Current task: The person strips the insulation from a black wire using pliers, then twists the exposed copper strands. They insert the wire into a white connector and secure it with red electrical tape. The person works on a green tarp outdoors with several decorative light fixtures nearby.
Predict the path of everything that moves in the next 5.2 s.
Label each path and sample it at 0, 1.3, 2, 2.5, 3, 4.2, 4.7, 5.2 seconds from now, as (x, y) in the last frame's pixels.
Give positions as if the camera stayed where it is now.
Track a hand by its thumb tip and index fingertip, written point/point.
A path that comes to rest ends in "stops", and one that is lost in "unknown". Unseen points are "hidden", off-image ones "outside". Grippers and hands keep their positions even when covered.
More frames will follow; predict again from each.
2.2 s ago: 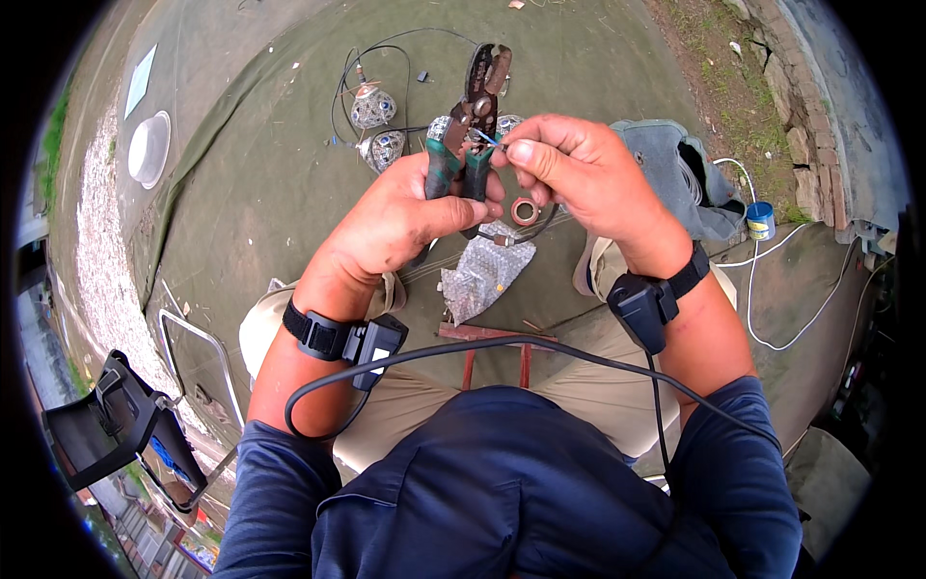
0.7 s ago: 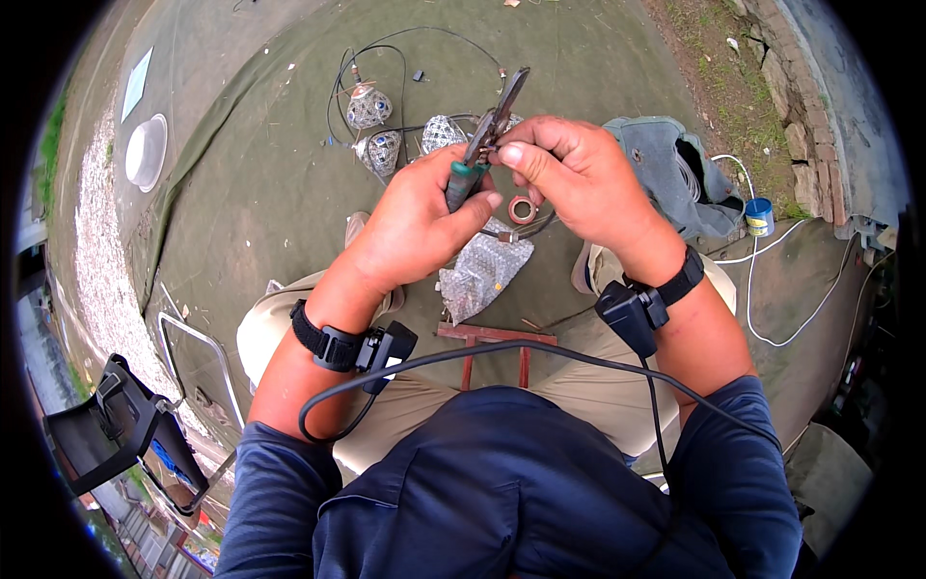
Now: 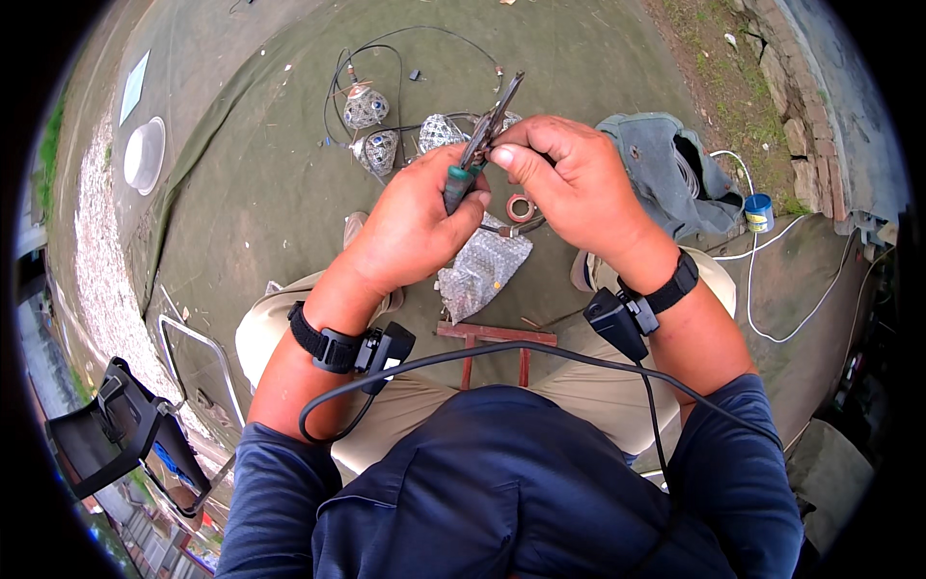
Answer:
green-handled wire stripper pliers: (480, 143) (452, 134) (286, 96) (303, 197) (330, 211) stops
black electrical cable: (530, 226) (519, 226) (535, 230) (525, 199) (518, 156) (541, 82) (570, 134) (598, 178)
white plug with short cord: hidden hidden (439, 215) (439, 215) (439, 215) hidden (477, 254) (306, 206)
left hand: (482, 201)/(484, 172) (431, 142)/(425, 138) (299, 115)/(297, 109) (294, 203)/(294, 206) (313, 220)/(322, 216) (434, 233)/(437, 230) (470, 267)/(486, 246) (284, 242)/(314, 151)
right hand: (503, 155)/(504, 156) (498, 177)/(502, 176) (539, 173)/(522, 184) (571, 116)/(544, 129) (577, 58)/(547, 69) (602, 21)/(573, 34) (611, 59)/(585, 66) (609, 82)/(582, 77)

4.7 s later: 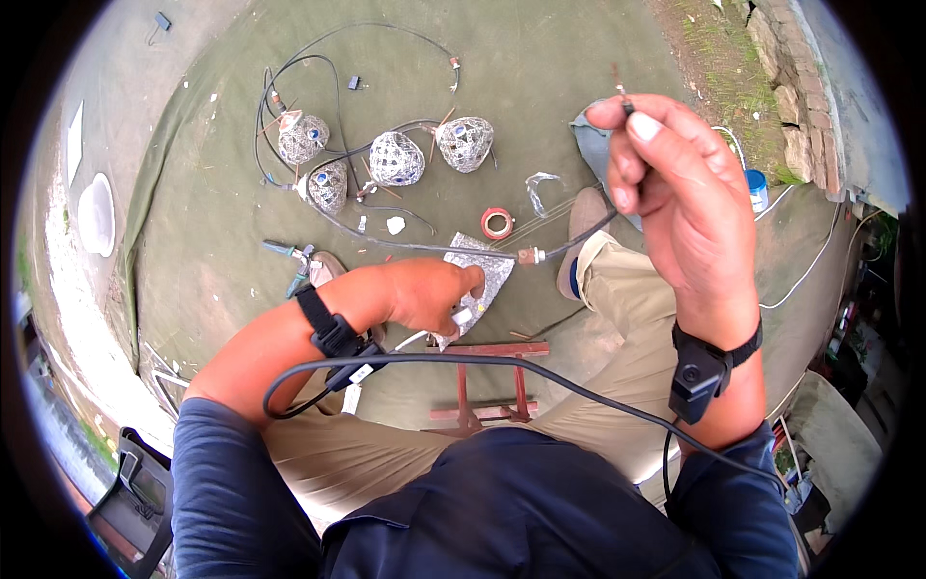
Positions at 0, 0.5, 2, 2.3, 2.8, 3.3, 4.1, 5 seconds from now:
black electrical cable: (570, 243) (606, 310) (524, 357) (532, 345) (524, 357) (522, 365) (524, 353) (489, 346)
white plug with short cord: (456, 318) (267, 497) (456, 356) (435, 236) (457, 334) (456, 332) (440, 313) (455, 315)
left hand: (450, 330)/(464, 299) (275, 550)/(239, 464) (450, 295)/(452, 262) (425, 283)/(426, 264) (433, 288)/(428, 265) (431, 293)/(428, 268) (436, 293)/(426, 269) (445, 287)/(437, 267)
right hand: (641, 118)/(592, 115) (645, 189)/(598, 166) (475, 307)/(456, 277) (550, 260)/(472, 249) (523, 279)/(475, 255) (537, 279)/(480, 277) (493, 282)/(463, 266) (494, 278)/(477, 260)

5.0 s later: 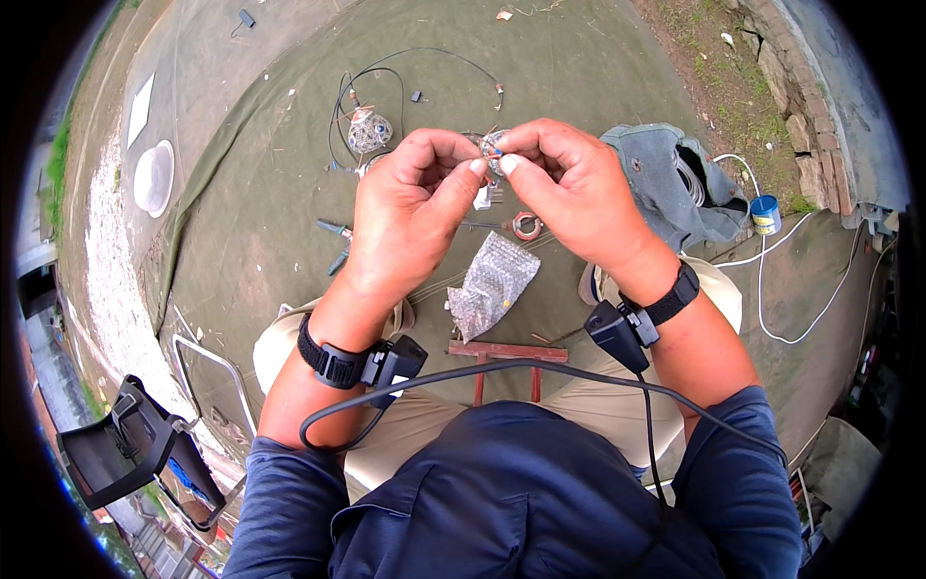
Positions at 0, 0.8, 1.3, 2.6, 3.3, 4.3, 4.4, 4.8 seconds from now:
black electrical cable: (506, 226) (517, 245) (518, 235) (519, 234) (518, 245) (525, 248) stops
white plug with short cord: (483, 195) (510, 213) (482, 201) (486, 171) (478, 188) (493, 225) (491, 229) (485, 234)
left hand: (478, 171)/(474, 159) (502, 189)/(498, 181) (478, 169)/(475, 165) (468, 170)/(477, 155) (472, 173)/(462, 168) (470, 179)/(476, 163) (469, 179)/(476, 163) (476, 188)/(478, 178)
right hand: (511, 166)/(501, 158) (518, 151)/(506, 156) (513, 151)/(491, 147) (504, 158)/(488, 151) (498, 179)/(487, 173) (511, 166)/(500, 171) (511, 166)/(499, 171) (518, 175)/(506, 181)

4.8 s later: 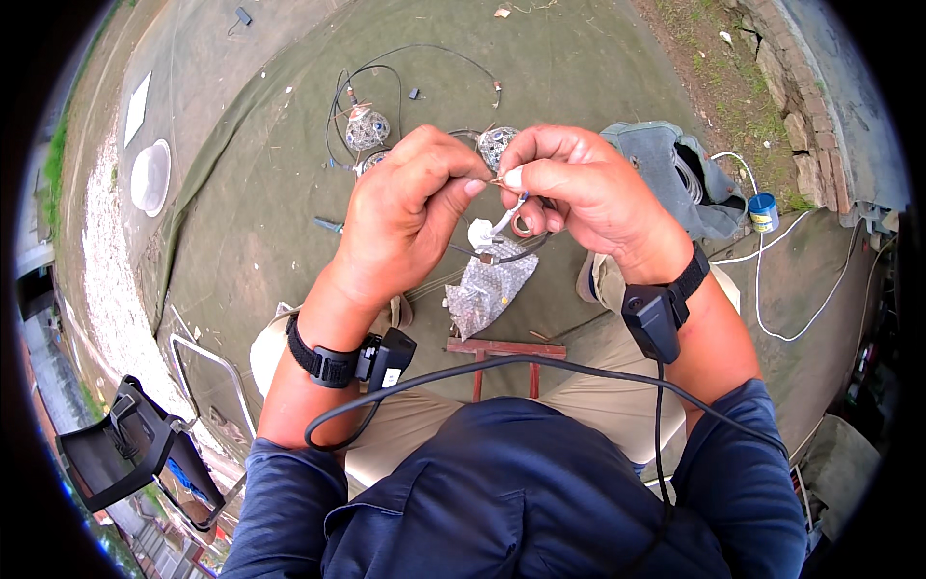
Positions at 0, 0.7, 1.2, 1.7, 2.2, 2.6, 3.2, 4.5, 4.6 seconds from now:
white plug with short cord: (485, 232) (504, 217) (503, 230) (501, 235) (490, 228) (507, 211) stops
left hand: (475, 185)/(479, 175) (472, 183)/(471, 183) (479, 196)/(484, 175) (481, 194)/(484, 179) (486, 209)/(484, 205) (476, 204)/(483, 193) (484, 191)/(479, 185) (477, 203)/(474, 198) (480, 206)/(477, 203)
right hand: (518, 172)/(506, 179) (514, 185)/(505, 185) (517, 180)/(510, 187) (517, 176)/(507, 182) (517, 186)/(510, 184) (512, 185)/(507, 187) (510, 185)/(504, 186) stops

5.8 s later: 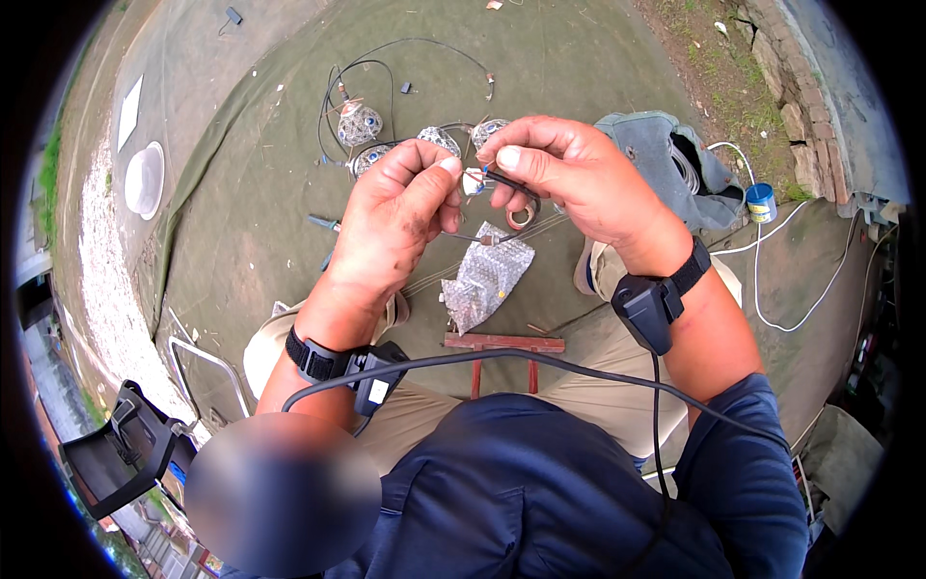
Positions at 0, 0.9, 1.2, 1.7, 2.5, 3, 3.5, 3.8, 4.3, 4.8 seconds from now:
black electrical cable: (532, 211) (525, 214) (522, 214) (497, 222) (496, 220) (485, 207) (493, 220) (493, 224) (488, 219) (480, 203)
white plug with short cord: (473, 182) (447, 162) (455, 221) (448, 226) (431, 206) (432, 207) (440, 247) (439, 250) (427, 208) (434, 209)
left hand: (452, 160)/(457, 174) (465, 168)/(469, 145) (469, 170)/(470, 153) (466, 175)/(468, 165) (475, 192)/(473, 182) (473, 192)/(469, 184) (471, 196)/(470, 183) (476, 194)/(475, 187) (474, 205)/(473, 193) (474, 204)/(471, 192)
right hand: (503, 155)/(483, 160) (504, 159)/(480, 150) (500, 161)/(484, 147) (489, 170)/(480, 148) (499, 175)/(504, 168) (497, 172)/(496, 189) (512, 183)/(505, 164) (512, 184)/(508, 171) (507, 192)/(513, 180) (502, 192)/(505, 197)

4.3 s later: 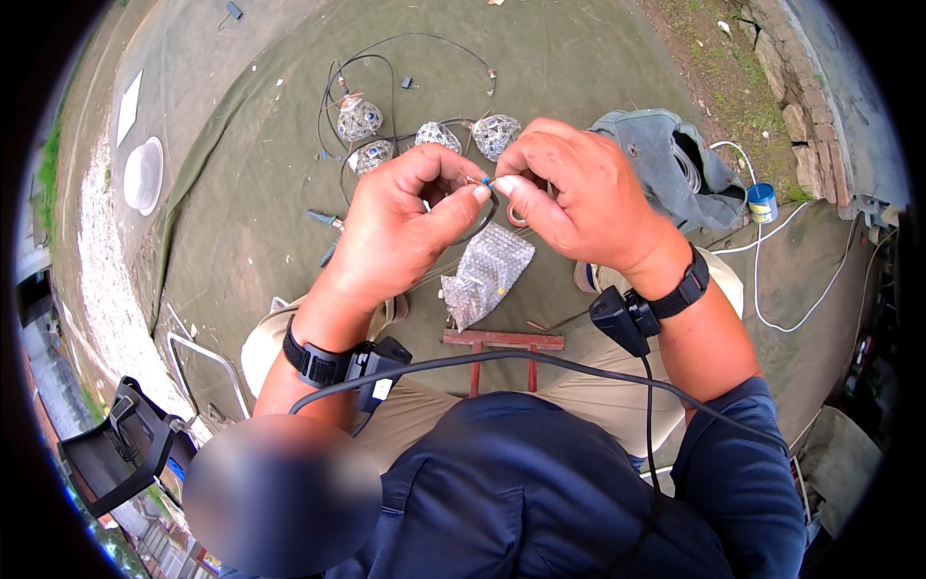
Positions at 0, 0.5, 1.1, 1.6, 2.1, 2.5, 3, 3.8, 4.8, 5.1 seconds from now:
black electrical cable: (491, 216) (483, 199) (483, 204) (482, 201) (484, 202) (485, 199) (482, 199) (476, 194) (480, 191) (485, 219)
white plug with short cord: (428, 204) (435, 205) (431, 207) (430, 203) (431, 206) (431, 205) (432, 204) (427, 201) (431, 203) (447, 233)
left hand: (476, 201)/(475, 188) (475, 200)/(473, 187) (474, 200)/(471, 185) (471, 195)/(466, 185) (474, 200)/(470, 187) (472, 201)/(473, 187) (472, 194)/(466, 184) (466, 190)/(460, 179) (465, 191)/(464, 181) (464, 183)/(460, 174)
right hand: (510, 188)/(517, 176) (505, 188)/(508, 194) (500, 191)/(506, 178) (506, 196)/(509, 169) (506, 190)/(503, 178) (498, 170)/(506, 204) (512, 184)/(498, 167) (508, 188)/(512, 163) (510, 162)/(501, 169) (496, 188)/(480, 189)

